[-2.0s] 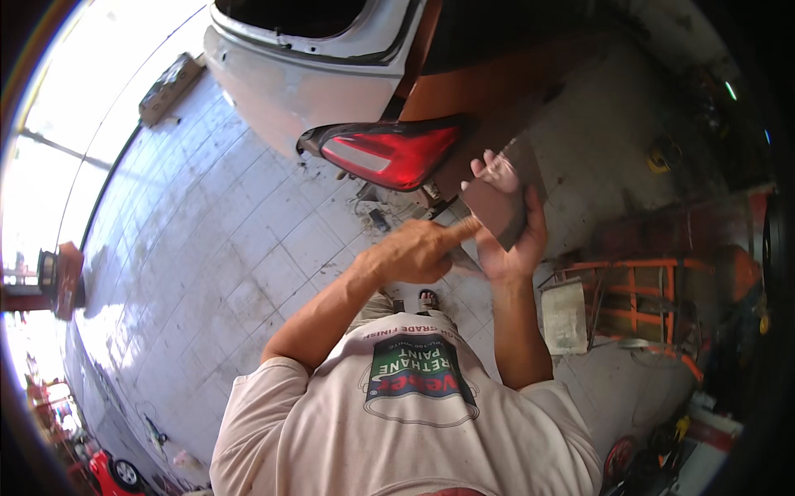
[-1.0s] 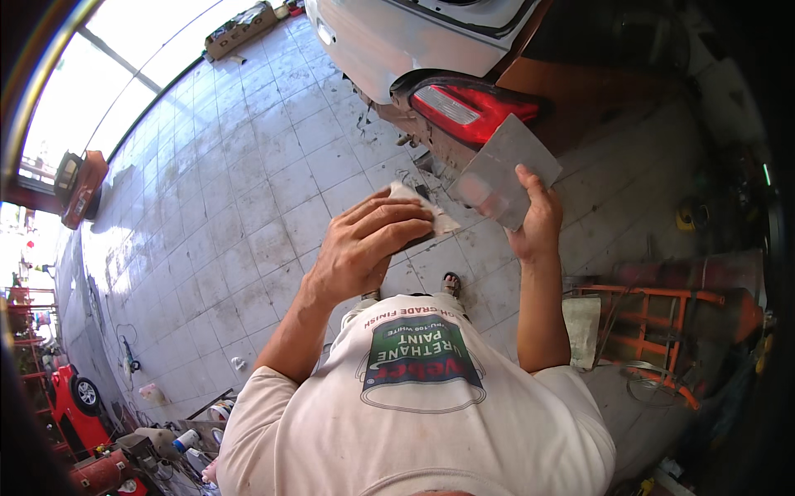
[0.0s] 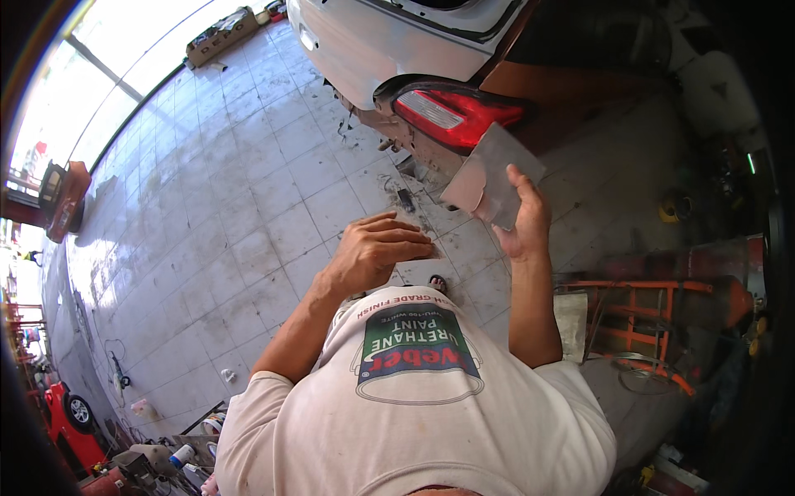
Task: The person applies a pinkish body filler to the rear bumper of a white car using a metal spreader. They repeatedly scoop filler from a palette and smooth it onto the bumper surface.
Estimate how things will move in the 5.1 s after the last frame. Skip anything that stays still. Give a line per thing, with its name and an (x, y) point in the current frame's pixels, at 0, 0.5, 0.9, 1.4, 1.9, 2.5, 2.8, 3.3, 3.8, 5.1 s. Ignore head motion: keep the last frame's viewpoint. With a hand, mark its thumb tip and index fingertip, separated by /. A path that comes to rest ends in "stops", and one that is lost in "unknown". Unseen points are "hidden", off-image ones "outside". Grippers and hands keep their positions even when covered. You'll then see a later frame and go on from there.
small metal spreader: (420, 265) (419, 173) (417, 163) (435, 182) (375, 196) (443, 202) (425, 190) (410, 212) (417, 154) (459, 92)
metal palette with pink filler: (493, 177) (476, 192) (451, 186) (471, 157) (466, 190) (467, 149) (480, 178) (457, 190) (490, 193) (576, 186)
left hand: (414, 258)/(431, 247) (413, 200)/(445, 188) (389, 178)/(420, 167) (427, 228)/(448, 204) (351, 215)/(372, 201) (436, 238)/(460, 210) (406, 208)/(443, 199) (406, 233)/(433, 225) (404, 180)/(434, 160) (433, 95)/(469, 79)
right hand: (512, 166)/(494, 157) (484, 188)/(481, 178) (451, 186)/(440, 173) (479, 173)/(454, 159) (481, 180)/(467, 170) (481, 178)/(462, 160) (481, 176)/(473, 166) (467, 169)/(461, 167) (510, 183)/(496, 176) (593, 185)/(583, 177)

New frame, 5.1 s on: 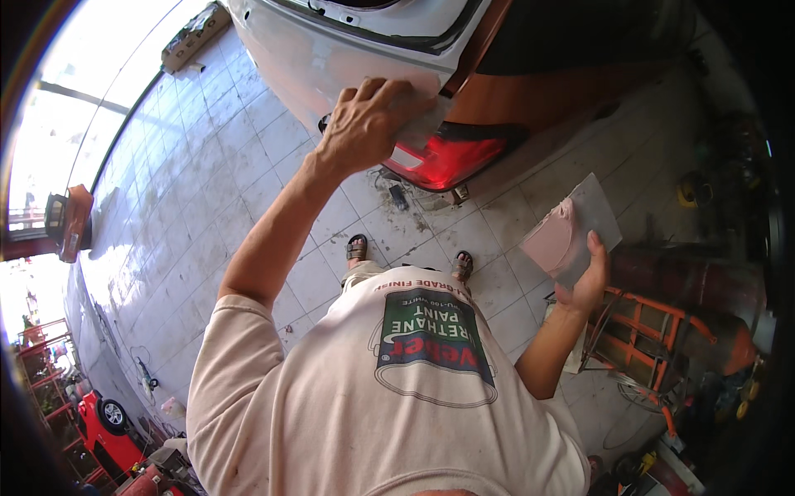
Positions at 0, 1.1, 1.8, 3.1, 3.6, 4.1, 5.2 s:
small metal spreader: (416, 119) (410, 72) (380, 95) (414, 127) (401, 70) (406, 115) (408, 72)
metal palette with pink filler: (571, 232) (577, 225) (579, 216) (579, 220) (577, 214) (574, 210) (578, 223)
left hand: (382, 127)/(428, 100) (383, 77)/(417, 60) (351, 100)/(391, 71) (381, 126)/(423, 106) (375, 81)/(404, 53) (377, 122)/(417, 97) (379, 87)/(406, 56)
right hand: (593, 237)/(583, 218) (602, 230)/(594, 207) (602, 221)/(595, 194) (603, 227)/(593, 197) (603, 221)/(593, 191) (599, 216)/(591, 187) (604, 230)/(594, 200)

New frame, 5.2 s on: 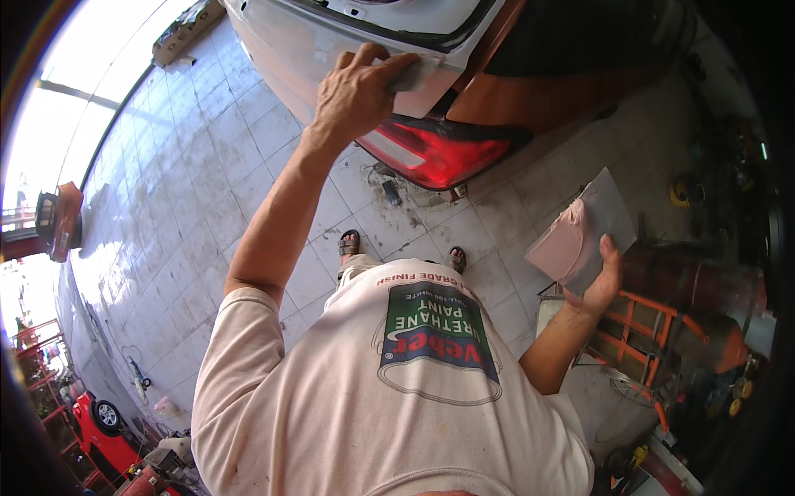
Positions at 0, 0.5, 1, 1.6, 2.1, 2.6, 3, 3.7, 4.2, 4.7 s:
small metal spreader: (412, 73) (383, 133) (376, 100) (348, 44) (371, 150) (351, 61) (357, 124) (365, 111) (336, 49) (331, 115)
metal palette with pink filler: (581, 232) (578, 217) (581, 226) (581, 214) (580, 213) (574, 216) (551, 227) (548, 248) (514, 200) (512, 187)
left hand: (382, 87)/(412, 56) (359, 134)/(391, 109) (348, 108)/(386, 76) (322, 57)/(352, 32) (344, 145)/(380, 125) (318, 66)/(361, 42) (334, 137)/(370, 116) (337, 108)/(375, 87) (310, 48)/(346, 31) (318, 124)/(341, 101)
right hand: (607, 239)/(597, 209) (604, 223)/(593, 190) (609, 230)/(598, 202) (610, 221)/(597, 186) (608, 218)/(597, 188) (605, 224)/(587, 185) (584, 236)/(573, 203) (591, 265)/(569, 225) (544, 218)/(541, 187) (545, 200)/(535, 169)

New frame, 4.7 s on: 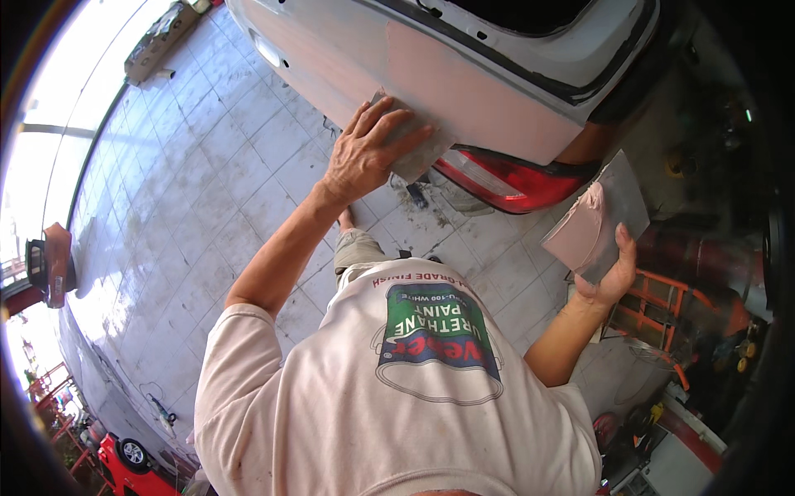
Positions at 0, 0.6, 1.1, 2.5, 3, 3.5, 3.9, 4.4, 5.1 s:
small metal spreader: (411, 139) (435, 77) (418, 97) (381, 96) (344, 9) (421, 139) (339, 12) (432, 146) (333, 64)
metal palette with pink filler: (596, 218) (595, 231) (590, 215) (586, 194) (592, 190) (587, 188) (584, 190) (576, 184) (546, 129)
left hand: (390, 148)/(429, 125) (402, 85)/(436, 58) (391, 102)/(432, 81) (353, 102)/(398, 77) (322, 23)/outside (397, 155)/(434, 126) (325, 29)/(338, 4) (403, 156)/(444, 132) (308, 76)/(345, 49)
right hand: (624, 232)/(613, 202) (623, 239)/(612, 211) (624, 233)/(611, 199) (617, 202)/(599, 175) (623, 200)/(606, 168) (622, 195)/(601, 162) (632, 222)/(600, 168) (608, 201)/(583, 164) (577, 126)/(555, 97)

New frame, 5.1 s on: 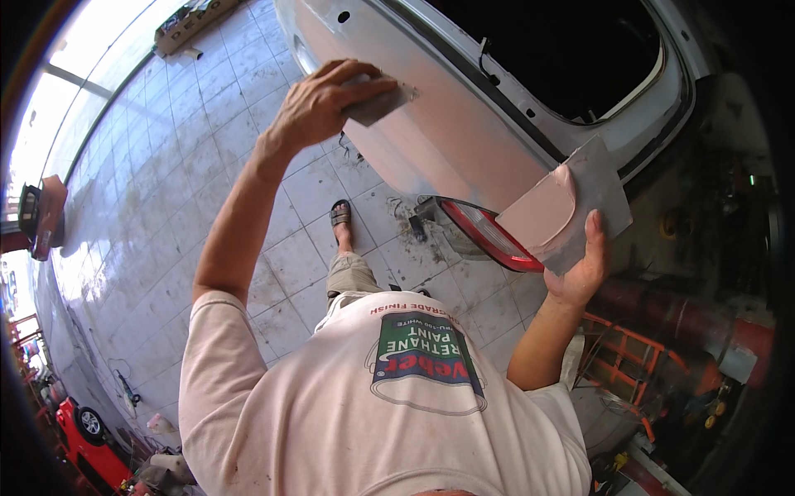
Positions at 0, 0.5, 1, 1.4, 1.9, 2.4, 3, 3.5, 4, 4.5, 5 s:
small metal spreader: (378, 99) (399, 109) (358, 30) (414, 119) (401, 79) (395, 148) (401, 68) (372, 107) (379, 88) (361, 26) (384, 119)
metal palette with pink filler: (565, 208) (550, 231) (564, 222) (573, 236) (569, 219) (569, 227) (583, 245) (577, 229) (552, 231) (552, 263) (532, 247)
left hand: (350, 104)/(394, 88) (368, 106)/(417, 91) (349, 30)/(365, 19) (381, 114)/(425, 100) (378, 76)/(416, 62) (371, 155)/(412, 138) (377, 66)/(412, 52) (339, 106)/(387, 91) (351, 82)/(395, 71) (342, 30)/(370, 16) (365, 118)/(404, 106)
right hand: (594, 213)/(579, 178) (576, 234)/(562, 210) (593, 229)/(576, 198) (599, 241)/(582, 212) (598, 226)/(578, 192) (602, 237)/(582, 204) (607, 257)/(595, 221) (605, 239)/(586, 205) (583, 245)/(570, 211) (576, 283)/(574, 250) (559, 268)/(557, 234)

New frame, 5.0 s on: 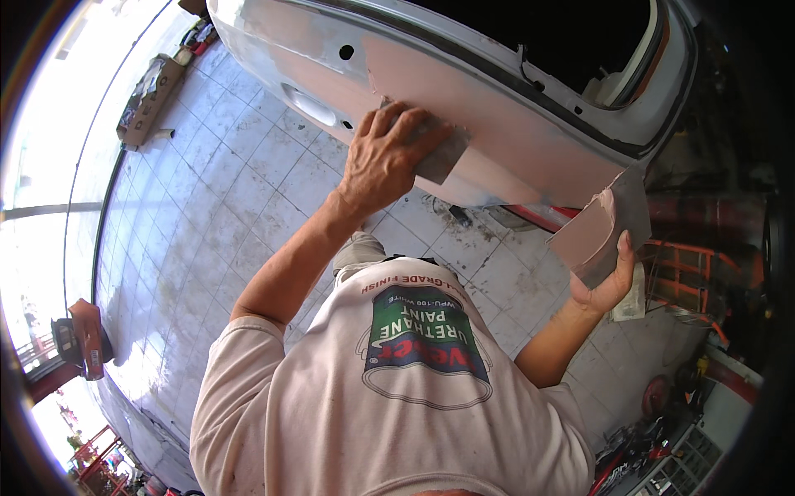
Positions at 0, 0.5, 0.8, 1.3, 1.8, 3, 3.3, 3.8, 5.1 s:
small metal spreader: (430, 146) (387, 64) (398, 114) (360, 41) (427, 172) (350, 40) (397, 89) (340, 56) (377, 83)
metal palette with pink filler: (601, 227) (602, 209) (603, 211) (605, 221) (604, 224) (607, 208) (606, 210) (592, 177) (586, 177)
left hand: (408, 150)/(446, 128) (359, 64)/(398, 46) (377, 119)/(413, 94) (343, 56)/(363, 30) (409, 170)/(444, 152) (328, 53)/(352, 28) (375, 89)/(408, 69) (313, 65)/(345, 36) (349, 82)/(384, 62)
right hand: (629, 240)/(618, 207) (631, 221)/(615, 185) (632, 219)/(613, 184) (633, 233)/(620, 196) (633, 238)/(620, 201) (637, 217)/(620, 178) (637, 223)/(622, 182) (625, 186)/(601, 148) (620, 184)/(593, 149)

